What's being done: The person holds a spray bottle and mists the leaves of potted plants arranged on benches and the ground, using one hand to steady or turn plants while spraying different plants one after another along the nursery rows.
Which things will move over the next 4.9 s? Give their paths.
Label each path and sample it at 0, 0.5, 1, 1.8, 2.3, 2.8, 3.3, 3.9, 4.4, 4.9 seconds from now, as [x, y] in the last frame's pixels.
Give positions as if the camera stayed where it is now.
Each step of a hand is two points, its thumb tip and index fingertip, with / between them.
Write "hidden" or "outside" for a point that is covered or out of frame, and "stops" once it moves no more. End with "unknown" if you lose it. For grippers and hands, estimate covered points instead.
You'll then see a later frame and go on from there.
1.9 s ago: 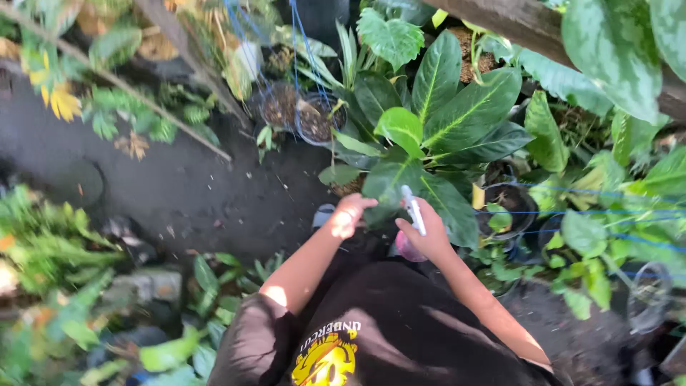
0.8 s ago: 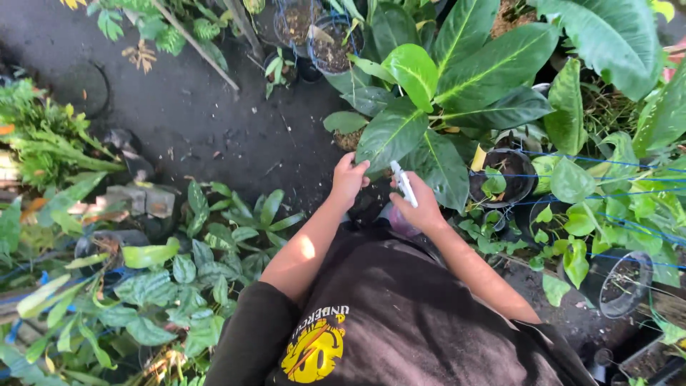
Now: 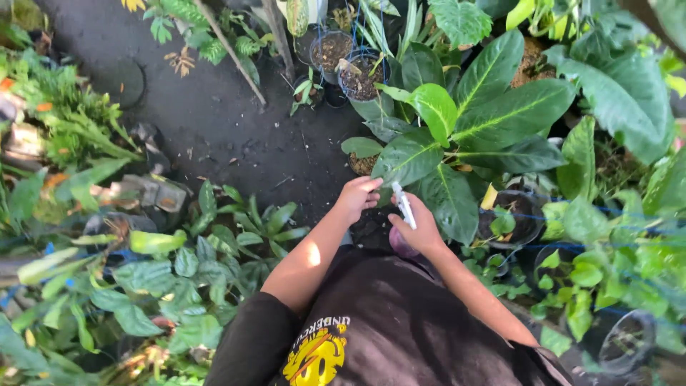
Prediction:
purple spray bottle with white trigger: [404, 227] [425, 223] [426, 222] [410, 232] [416, 244] [419, 234] [396, 226] [403, 231] stops
left hand: [380, 184]/[381, 184] [393, 180]/[393, 181] [397, 182]/[396, 184] [385, 184]/[384, 186] [385, 188]/[384, 189] [378, 184]/[381, 189] [370, 193]/[376, 192] [371, 194]/[372, 191] [368, 189]/[370, 185] [368, 190]/[370, 185]
right hand: [392, 217]/[397, 198] [411, 219]/[410, 200] [412, 217]/[414, 197] [400, 220]/[406, 208] [410, 228]/[419, 230] [409, 219]/[418, 213] [384, 216]/[390, 201] [394, 219]/[402, 207] [393, 217]/[402, 216] [393, 216]/[401, 209]

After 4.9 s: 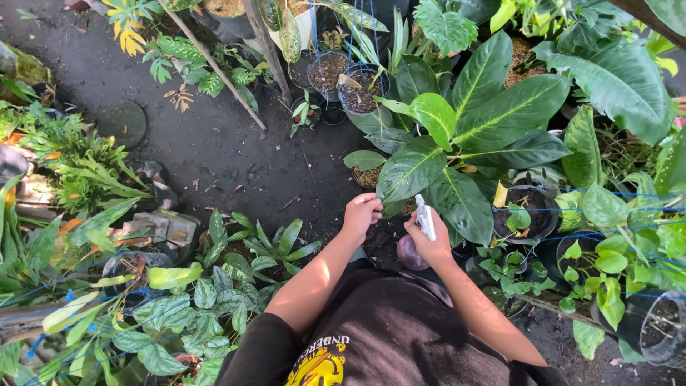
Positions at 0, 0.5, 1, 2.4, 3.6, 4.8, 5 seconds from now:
purple spray bottle with white trigger: [417, 237] [424, 236] [457, 273] outside outside outside outside
left hand: [377, 201]/[379, 196] [383, 203]/[374, 190] [429, 230]/[429, 209] [556, 361]/[565, 343] outside [600, 358]/[578, 325] [582, 348]/[609, 359]
right hand: [406, 225]/[413, 217] [416, 223]/[425, 220] [449, 257]/[459, 255] outside outside outside outside/[663, 364]

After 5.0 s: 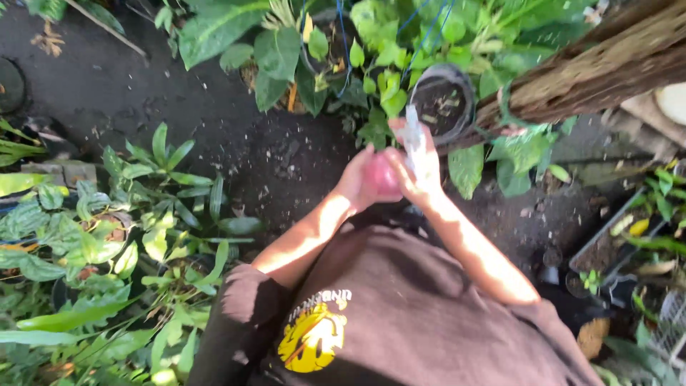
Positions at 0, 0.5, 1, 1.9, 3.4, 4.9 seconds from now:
purple spray bottle with white trigger: [394, 166] [347, 148] [342, 164] [424, 188] [405, 49] outside
left hand: [368, 145]/[400, 153] [330, 131]/[364, 136] [330, 146]/[358, 152] [420, 159]/[422, 152] [376, 130]/[382, 20] [394, 57]/outside
right hand: [386, 154]/[401, 123] [329, 162]/[338, 104] [325, 168]/[334, 127] [411, 195]/[430, 155] [402, 34]/outside outside

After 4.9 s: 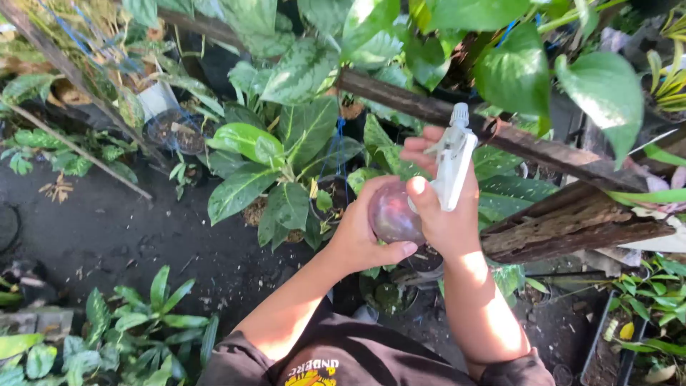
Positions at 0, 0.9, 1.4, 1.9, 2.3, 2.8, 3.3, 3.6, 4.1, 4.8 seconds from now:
purple spray bottle with white trigger: [413, 199] [216, 119] [206, 85] [204, 104] [226, 177] [240, 212] [245, 200] [197, 185] [143, 159] [218, 193]
left hand: [411, 248]/[398, 180] [226, 80]/[210, 36] [222, 53]/[217, 8] [192, 106]/[198, 79] [213, 179]/[242, 178] [231, 203]/[255, 203] [228, 207]/[242, 209] [196, 192]/[209, 190] [112, 104]/[110, 92] [209, 177]/[218, 193]
right hand: [416, 185]/[433, 132] [186, 100]/[241, 58] [178, 59]/[242, 27] [178, 88]/[243, 60] [190, 168]/[218, 134] [222, 205]/[231, 173] [220, 197]/[228, 166] [182, 187]/[200, 156] [134, 154]/[158, 125] [207, 175]/[222, 174]

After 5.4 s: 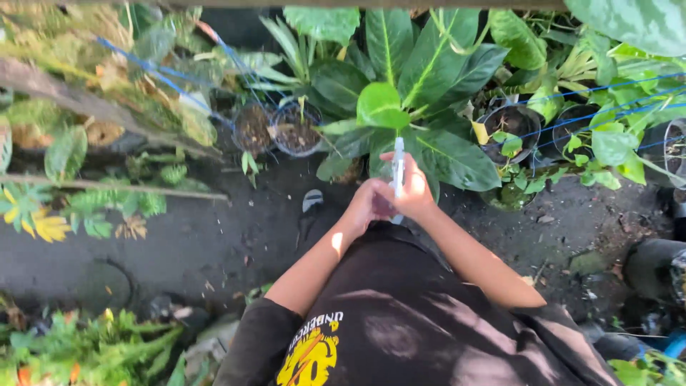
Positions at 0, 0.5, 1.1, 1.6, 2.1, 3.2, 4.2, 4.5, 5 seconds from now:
purple spray bottle with white trigger: [390, 193] [341, 187] [379, 226] [447, 254] [544, 300] outside outside outside outside
left hand: [379, 182]/[393, 189] [331, 173]/[346, 178] [372, 209]/[378, 216] [421, 238]/[423, 236] [533, 283]/[526, 283] outside/[679, 250] outside outside outside
right hand: [374, 186]/[387, 158] [326, 176]/[343, 166] [382, 216]/[408, 207] [462, 249]/[491, 251] [558, 297]/[588, 308] outside outside outside outside

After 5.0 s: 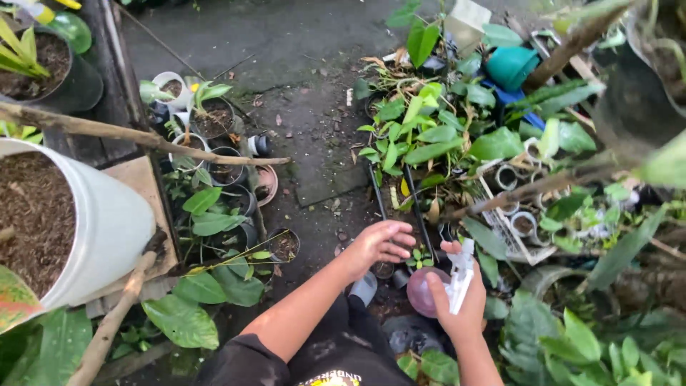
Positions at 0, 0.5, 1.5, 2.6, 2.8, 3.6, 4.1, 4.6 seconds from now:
purple spray bottle with white trigger: [438, 287] [332, 166] [212, 40] [120, 77] [120, 74] [71, 14] [97, 71] [91, 66]
left hand: [393, 226]/[409, 230] [303, 168]/[319, 164] [141, 131]/[74, 155] [122, 137]/[88, 158] [123, 137]/[93, 157] [62, 138]/[68, 154] [78, 160]/[56, 187] [57, 147]/[29, 180]
right hand: [431, 275]/[456, 245] [320, 162]/[317, 124] [199, 50]/[167, 52] [97, 98]/[86, 108] [104, 94]/[98, 96] [61, 36]/[44, 53] [80, 97]/[69, 106] [75, 92]/[64, 102]

